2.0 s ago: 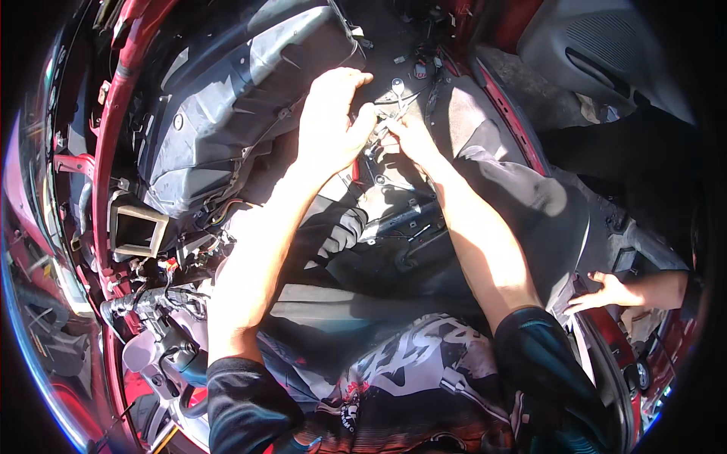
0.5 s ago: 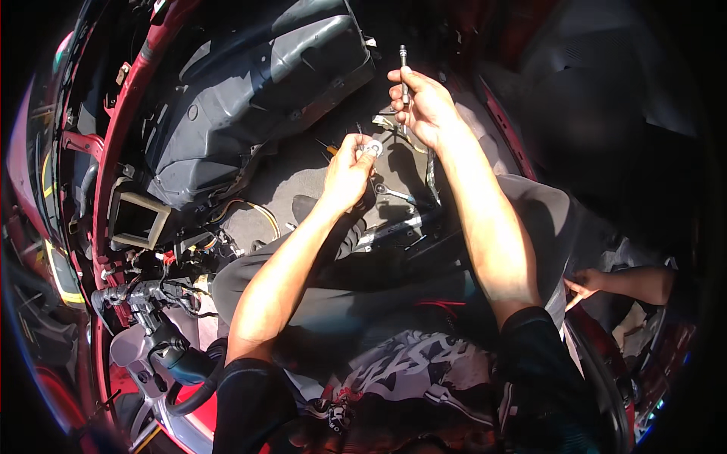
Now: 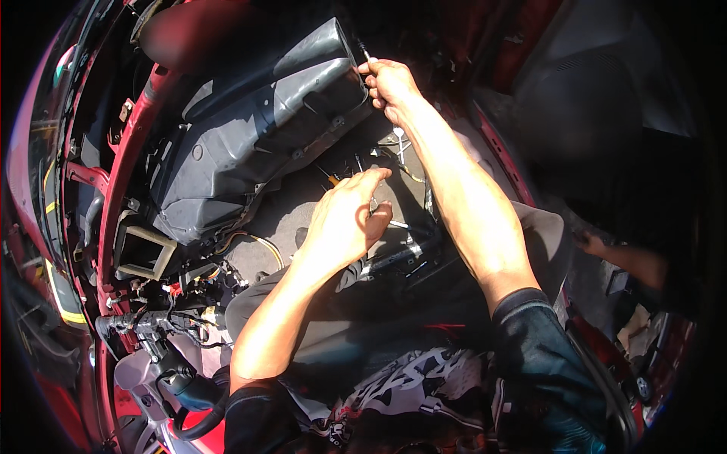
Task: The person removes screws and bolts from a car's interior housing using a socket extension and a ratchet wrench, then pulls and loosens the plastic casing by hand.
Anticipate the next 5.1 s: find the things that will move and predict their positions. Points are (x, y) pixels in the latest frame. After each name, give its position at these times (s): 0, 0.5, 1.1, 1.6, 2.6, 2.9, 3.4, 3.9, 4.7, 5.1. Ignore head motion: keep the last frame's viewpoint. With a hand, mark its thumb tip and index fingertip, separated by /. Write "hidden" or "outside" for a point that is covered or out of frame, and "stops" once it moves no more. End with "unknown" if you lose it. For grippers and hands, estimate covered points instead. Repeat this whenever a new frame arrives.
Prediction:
silver socket extension bar: (370, 64) (365, 61) (360, 57) (363, 60) (386, 42) (372, 74) (365, 56) (381, 72) (378, 75) (358, 71)
left hand: (387, 205)/(384, 172) (378, 218)/(382, 184) (378, 229)/(383, 193) (376, 236)/(384, 202) (375, 220)/(385, 186) (373, 213)/(381, 178) (378, 213)/(386, 178) (222, 152)/(199, 95) (376, 83)/(388, 83) (359, 84)/(373, 82)
right hand: (371, 59)/(359, 70) (358, 58)/(358, 66) (361, 44)/(361, 51) (361, 47)/(358, 53) (368, 41)/(375, 56) (362, 67)/(358, 64) (361, 55)/(362, 59) (369, 47)/(369, 54) (371, 51)/(375, 53) (355, 52)/(358, 61)

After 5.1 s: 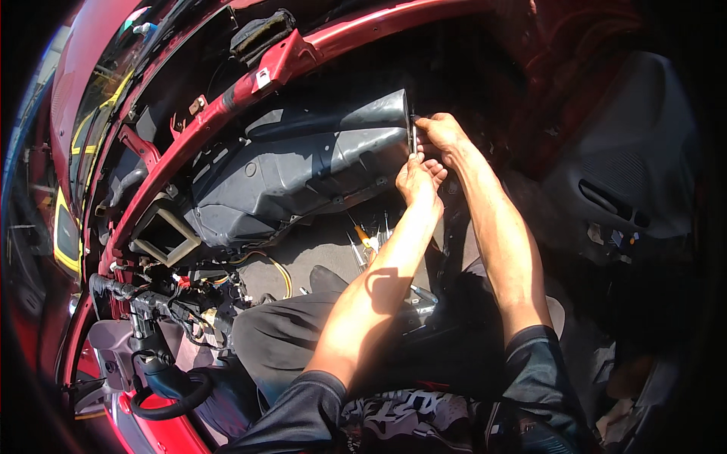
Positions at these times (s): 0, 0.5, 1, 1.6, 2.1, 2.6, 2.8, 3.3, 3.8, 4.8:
silver socket extension bar: (413, 138) (422, 148) (423, 146) (427, 171) (318, 227) (360, 224) (367, 226) (372, 228) (371, 232) (438, 124)
left hand: (412, 151)/(424, 153) (420, 152)/(429, 148) (419, 153)/(430, 146) (422, 191)/(428, 198) (308, 254)/(319, 259) (341, 251)/(349, 252) (347, 252)/(354, 254) (353, 252)/(353, 256) (352, 255)/(351, 257) (449, 220)/(446, 210)
right hand: (415, 119)/(415, 128) (415, 119)/(414, 128) (422, 114)/(419, 121) (417, 103)/(418, 113) (420, 114)/(423, 121) (426, 106)/(423, 110) (431, 106)/(426, 110) (420, 97)/(417, 108) (430, 104)/(434, 110) (435, 127)/(427, 136)

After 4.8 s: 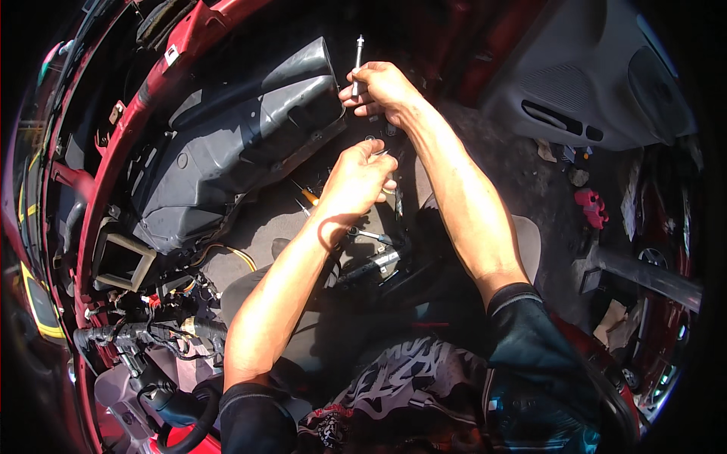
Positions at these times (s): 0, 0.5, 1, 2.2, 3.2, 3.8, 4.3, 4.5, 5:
silver socket extension bar: (358, 65) (339, 77) (341, 70) (335, 66) (338, 80) (357, 96) (363, 90) (356, 86) (326, 66)
left hand: (390, 155)/(385, 147) (390, 201)/(388, 175) (381, 204)/(378, 171) (359, 209)/(358, 172) (350, 112)/(347, 113) (366, 122)/(361, 129) (359, 122)/(355, 121) (360, 125)/(351, 121) (308, 18)/(305, 19)
right hand: (354, 68)/(348, 80) (335, 73)/(334, 83) (337, 65)/(338, 75) (331, 54)/(333, 61) (326, 53)/(327, 56) (361, 82)/(346, 83) (365, 101)/(352, 91) (351, 100)/(341, 103) (330, 77)/(322, 85)

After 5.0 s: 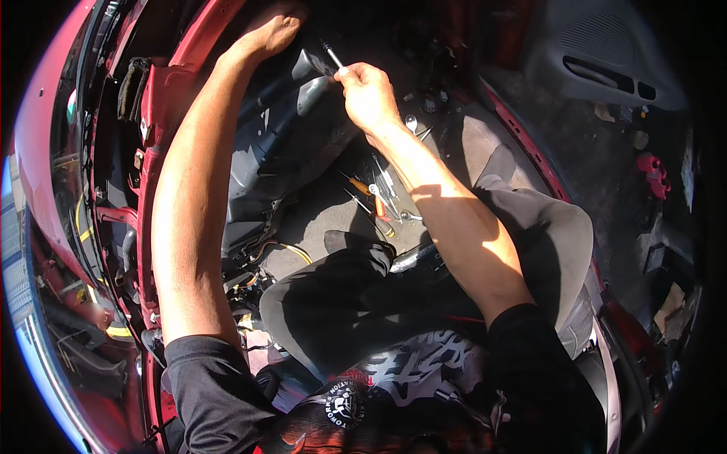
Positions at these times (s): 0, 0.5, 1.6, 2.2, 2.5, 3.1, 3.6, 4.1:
silver socket extension bar: (335, 59) (336, 56) hidden (340, 54) (335, 48) (337, 42) (335, 39) (354, 42)
left hand: (301, 15)/(302, 15) (309, 14)/(315, 19) (316, 1)/(317, 6) (309, 7)/(312, 11) (310, 5)/(315, 12) (311, 6)/(317, 10) (308, 7)/(316, 11) (307, 2)/(316, 4)
right hand: (341, 70)/(337, 79) (336, 65)/(345, 68) (328, 26)/(343, 27) (344, 59)/(340, 63) (336, 51)/(336, 54) (337, 43)/(339, 47) (341, 38)/(344, 44) (352, 40)/(349, 42)

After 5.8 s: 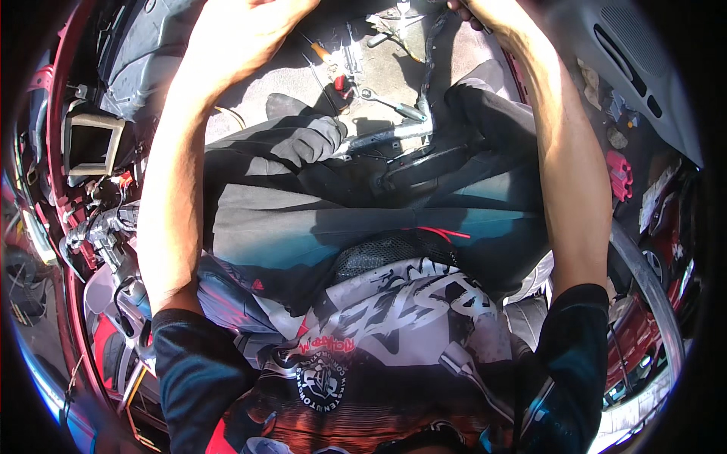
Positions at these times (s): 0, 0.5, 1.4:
silver socket extension bar: hidden (406, 68) (420, 64)
left hand: outside (231, 87)/(239, 62) (215, 72)/(228, 46)
right hand: outside/(449, 1) (405, 71)/(413, 63) (422, 65)/(432, 58)

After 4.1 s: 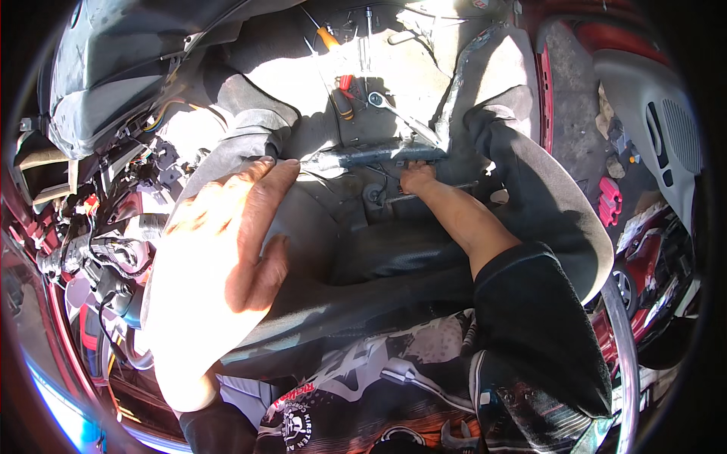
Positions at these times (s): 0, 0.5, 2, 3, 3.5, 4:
left hand: (260, 246)/(283, 169) (263, 237)/(272, 172) (446, 184)/(436, 61) (356, 222)/(371, 163) (350, 233)/(367, 180) (348, 238)/(376, 189)
right hand: (408, 187)/(404, 173) (407, 176)/(405, 172) outside unknown

